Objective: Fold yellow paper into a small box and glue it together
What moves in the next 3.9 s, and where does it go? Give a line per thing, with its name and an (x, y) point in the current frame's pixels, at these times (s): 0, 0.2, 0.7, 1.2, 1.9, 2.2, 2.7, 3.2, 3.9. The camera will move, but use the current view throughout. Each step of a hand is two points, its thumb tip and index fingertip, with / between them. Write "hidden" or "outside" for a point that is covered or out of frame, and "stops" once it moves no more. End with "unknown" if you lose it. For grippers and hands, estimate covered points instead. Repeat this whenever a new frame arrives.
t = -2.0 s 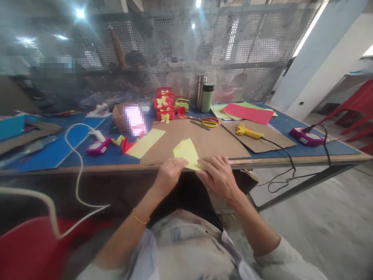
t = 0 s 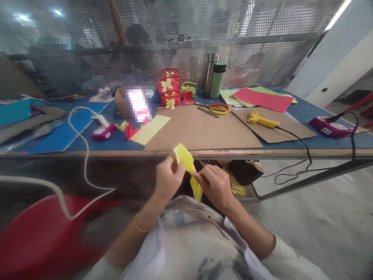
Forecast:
creased yellow paper sheet: (189, 167) (188, 173) (190, 165) (190, 170) (186, 161) (193, 160) (206, 144) (199, 148) (199, 163)
left hand: (182, 164)/(182, 165) (172, 161)/(171, 167) (163, 158)/(163, 163) (162, 155)/(161, 159) (159, 146)/(156, 151) (169, 140)/(169, 139) (178, 154)/(178, 151) (165, 148)/(166, 147) (176, 144)/(176, 144)
right hand: (194, 172)/(202, 184) (201, 168)/(206, 181) (214, 157)/(220, 172) (214, 159)/(221, 172) (216, 158)/(219, 170) (215, 156)/(213, 154) (229, 150)/(227, 149) (219, 163)/(219, 162) (217, 161)/(213, 163)

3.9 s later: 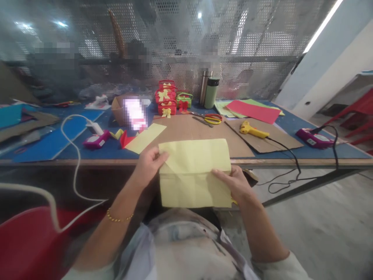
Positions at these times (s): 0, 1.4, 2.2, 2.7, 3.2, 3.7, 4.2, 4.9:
creased yellow paper sheet: (195, 173) (196, 171) (192, 150) (190, 152) (193, 147) (192, 146) (189, 147) (186, 148)
left hand: (172, 154)/(172, 153) (178, 161)/(177, 167) (201, 158)/(198, 145) (201, 159)/(198, 146) (204, 153)/(197, 141) (202, 153)/(199, 141) (199, 151)/(194, 142) (185, 146)/(192, 145)
right hand: (213, 172)/(209, 172) (210, 172)/(213, 185) (202, 140)/(202, 144) (207, 161)/(202, 148) (207, 136)/(207, 128) (204, 141)/(207, 125) (201, 138)/(199, 140) (188, 139)/(182, 138)

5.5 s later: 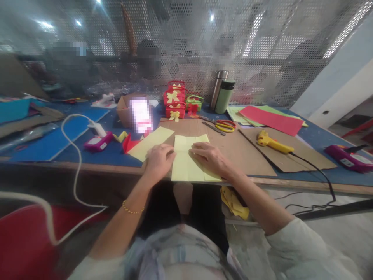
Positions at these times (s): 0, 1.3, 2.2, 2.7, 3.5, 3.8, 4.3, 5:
creased yellow paper sheet: (191, 159) (200, 158) stops
yellow hot glue gun: (272, 143) (272, 143) (272, 143) (272, 143) (272, 143) (272, 143) (271, 140) (249, 125)
left hand: (174, 153)/(176, 152) (189, 156)/(192, 152) (195, 155)/(196, 151) (198, 157)/(194, 147) (201, 162)/(199, 150) (201, 162)/(200, 150) (198, 159)/(199, 151) (200, 160)/(202, 153)
right hand: (194, 154)/(187, 154) (200, 155)/(198, 163) (199, 154)/(201, 161) (201, 151)/(202, 154) (202, 151)/(202, 154) (210, 155)/(207, 155) (269, 144)/(268, 141) (248, 129)/(245, 130)

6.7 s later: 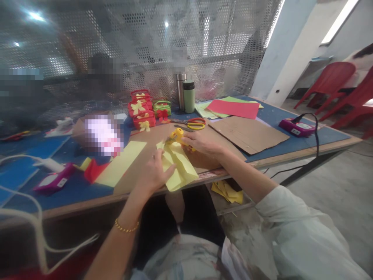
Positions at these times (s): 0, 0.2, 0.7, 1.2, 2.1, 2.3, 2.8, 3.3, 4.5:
yellow hot glue gun: (180, 138) (180, 137) (180, 137) (190, 128) (172, 140) (174, 140) (174, 139) (175, 141) (181, 135)
left hand: (173, 164)/(165, 153) (173, 164)/(164, 153) (173, 163)/(164, 152) (165, 159)/(162, 150) (171, 159)/(169, 157) stops
right hand: (179, 139)/(185, 147) (180, 139)/(186, 147) (179, 139)/(185, 147) (187, 129)/(192, 140) (176, 141)/(185, 148) (180, 140)/(188, 147) (180, 139)/(186, 146) (182, 139)/(188, 148) (182, 132)/(191, 142)

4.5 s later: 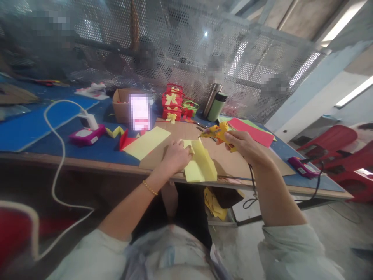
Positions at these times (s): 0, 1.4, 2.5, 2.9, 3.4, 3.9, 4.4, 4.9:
yellow hot glue gun: (222, 135) (259, 152) (262, 157) stops
left hand: (191, 153)/(188, 150) (188, 150)/(187, 144) (192, 153)/(188, 150) (192, 152)/(191, 150) (191, 152)/(190, 151) (191, 153)/(191, 150) (191, 151)/(191, 150) (198, 150)/(196, 141)
right hand: (221, 133)/(219, 144) (264, 156)/(262, 152) (195, 151)/(191, 147) (195, 150)/(191, 146) (192, 148)/(186, 145) (194, 152)/(189, 146) (195, 162)/(189, 153) (195, 161)/(189, 154)

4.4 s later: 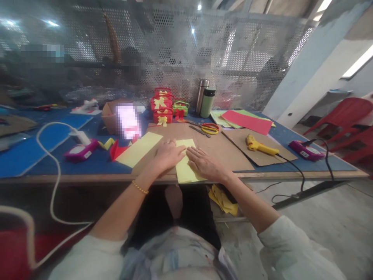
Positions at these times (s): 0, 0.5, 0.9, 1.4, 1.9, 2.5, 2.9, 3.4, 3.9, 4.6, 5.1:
left hand: (184, 152)/(184, 150) (191, 150)/(189, 141) (186, 143)/(188, 139) (188, 147)/(190, 143) (183, 142)/(186, 138) (180, 141)/(182, 135) (184, 147)/(185, 141) (184, 143)/(184, 135) (184, 150)/(190, 148) (188, 148)/(190, 154) (189, 153)/(192, 159)
right hand: (189, 162)/(183, 153) (189, 161)/(183, 154) (196, 153)/(190, 150) (201, 153)/(194, 153) (201, 153)/(194, 154) (201, 153)/(193, 154) (201, 154)/(193, 155) (201, 153)/(196, 151) (216, 158)/(208, 155) (205, 158)/(199, 161) (203, 160)/(199, 165)

